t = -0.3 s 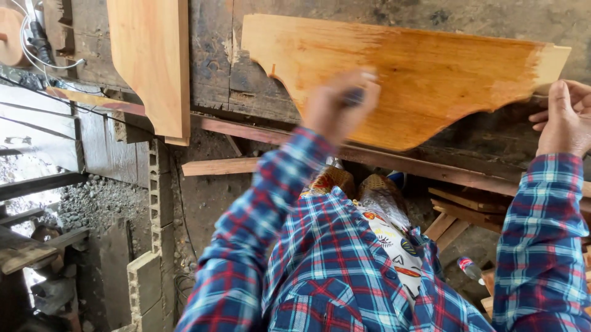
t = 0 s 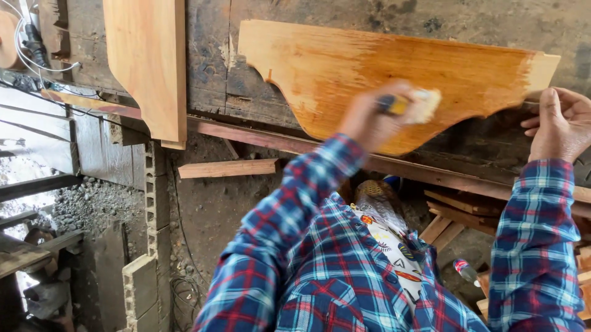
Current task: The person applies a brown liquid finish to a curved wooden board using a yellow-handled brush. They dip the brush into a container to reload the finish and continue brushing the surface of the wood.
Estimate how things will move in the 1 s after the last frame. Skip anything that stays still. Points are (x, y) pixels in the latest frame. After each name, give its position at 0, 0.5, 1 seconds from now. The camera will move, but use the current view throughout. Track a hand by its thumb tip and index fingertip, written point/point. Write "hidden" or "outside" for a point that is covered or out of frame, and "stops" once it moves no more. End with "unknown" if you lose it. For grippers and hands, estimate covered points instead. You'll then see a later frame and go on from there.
yellow-handled paintbrush: (408, 105) (310, 78) (350, 46)
left hand: (413, 102)/(412, 91) (325, 72)/(326, 64) (358, 39)/(353, 37)

